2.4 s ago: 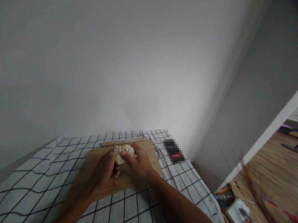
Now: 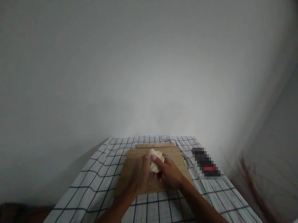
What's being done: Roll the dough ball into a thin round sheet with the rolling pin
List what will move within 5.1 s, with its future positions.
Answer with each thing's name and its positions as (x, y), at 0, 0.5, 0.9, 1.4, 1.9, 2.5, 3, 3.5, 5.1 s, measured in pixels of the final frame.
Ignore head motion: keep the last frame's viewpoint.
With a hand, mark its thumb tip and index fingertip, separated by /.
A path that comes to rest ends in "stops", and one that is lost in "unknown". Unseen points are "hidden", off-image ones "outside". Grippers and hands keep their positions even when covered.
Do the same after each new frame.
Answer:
pale piece of dough: (156, 160) (157, 162) (158, 162) (158, 159) (154, 161) (155, 158) (154, 157) (159, 158) (159, 165)
left hand: (150, 152)/(156, 160) (156, 160)/(153, 160) (154, 155)/(157, 158) (150, 153)/(152, 164) (160, 158)/(157, 165) (161, 159)/(160, 163) (153, 155)/(156, 158) stops
right hand: (155, 156)/(153, 165) (159, 152)/(155, 166) (161, 150)/(157, 163) (158, 155)/(152, 167) (162, 152)/(157, 163) (162, 151)/(158, 165) (159, 153)/(155, 162) (157, 157)/(159, 170) (160, 155)/(160, 169)

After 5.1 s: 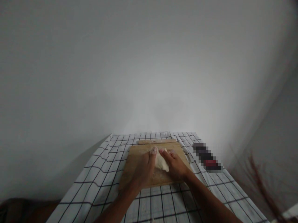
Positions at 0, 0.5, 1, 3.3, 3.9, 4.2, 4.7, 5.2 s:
pale piece of dough: (161, 160) (156, 159) (156, 159) (159, 159) (160, 159) (156, 155) (158, 147) (159, 150)
left hand: (155, 150)/(159, 156) (145, 143)/(155, 155) (146, 147)/(153, 159) unknown
right hand: (162, 150)/(162, 164) (158, 152)/(155, 164) (157, 153)/(155, 166) (165, 147)/(159, 160) (165, 147)/(165, 161) (161, 150)/(160, 165) (161, 150)/(164, 163) (157, 156)/(159, 169)

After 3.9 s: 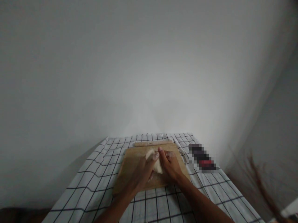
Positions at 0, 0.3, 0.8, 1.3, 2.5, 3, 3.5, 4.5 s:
pale piece of dough: (155, 160) (151, 157) (153, 149) (154, 152) (154, 158) (158, 155) (154, 153) (153, 166)
left hand: (157, 153)/(159, 162) (152, 150)/(155, 157) (152, 150)/(151, 162) (150, 150)/(151, 165) (153, 155)/(154, 160) (160, 158)/(157, 172) (149, 149)/(150, 167) (148, 151)/(150, 160)
right hand: (160, 149)/(161, 163) (156, 152)/(156, 166) (157, 152)/(159, 164) (152, 158)/(155, 170) (155, 152)/(151, 161) (164, 146)/(160, 160) (155, 153)/(152, 168) (156, 153)/(155, 166)

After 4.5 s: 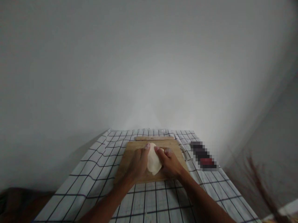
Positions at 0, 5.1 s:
left hand: (149, 144)/(151, 153) (155, 116)/(158, 124)
right hand: (157, 147)/(156, 160) (149, 114)/(142, 114)

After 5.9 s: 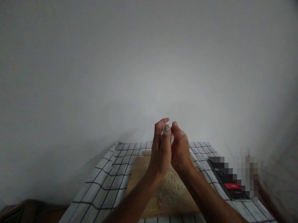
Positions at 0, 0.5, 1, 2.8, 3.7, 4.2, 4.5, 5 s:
pale piece of dough: (171, 139) (153, 133) (162, 127) (161, 127) (164, 136) (167, 141) (160, 130) (159, 141)
left hand: (167, 125)/(169, 120) (163, 124)/(166, 130) (156, 117)/(171, 126) (159, 116)/(169, 123) (181, 128)/(184, 134) (165, 117)/(171, 128) (159, 114)/(160, 117) (162, 120)/(160, 132)
right hand: (177, 121)/(167, 133) (178, 122)/(171, 114) (150, 139)/(151, 120) (155, 133)/(155, 117) (188, 130)/(181, 112) (189, 121)/(168, 115) (199, 114)/(183, 108) (191, 113)/(180, 117)

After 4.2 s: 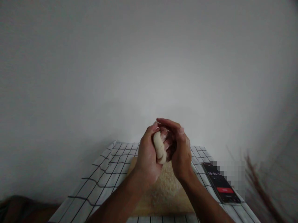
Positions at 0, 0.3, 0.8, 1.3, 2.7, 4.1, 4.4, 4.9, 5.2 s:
pale piece of dough: (160, 147) (155, 134) (153, 146) (153, 137) hidden hidden (181, 134) (185, 136) (170, 131)
left hand: (160, 123)/(165, 134) (155, 119)/(156, 121) (158, 125)/(155, 136) (154, 120)/(157, 121) (161, 122)/(170, 124) unknown
right hand: (182, 129)/(162, 122) (193, 122)/(178, 114) (185, 121)/(174, 123) (187, 120)/(178, 122) (189, 121)/(184, 138) (156, 139)/(156, 122) (172, 130)/(175, 116) (178, 122)/(178, 135) (190, 118)/(168, 125)

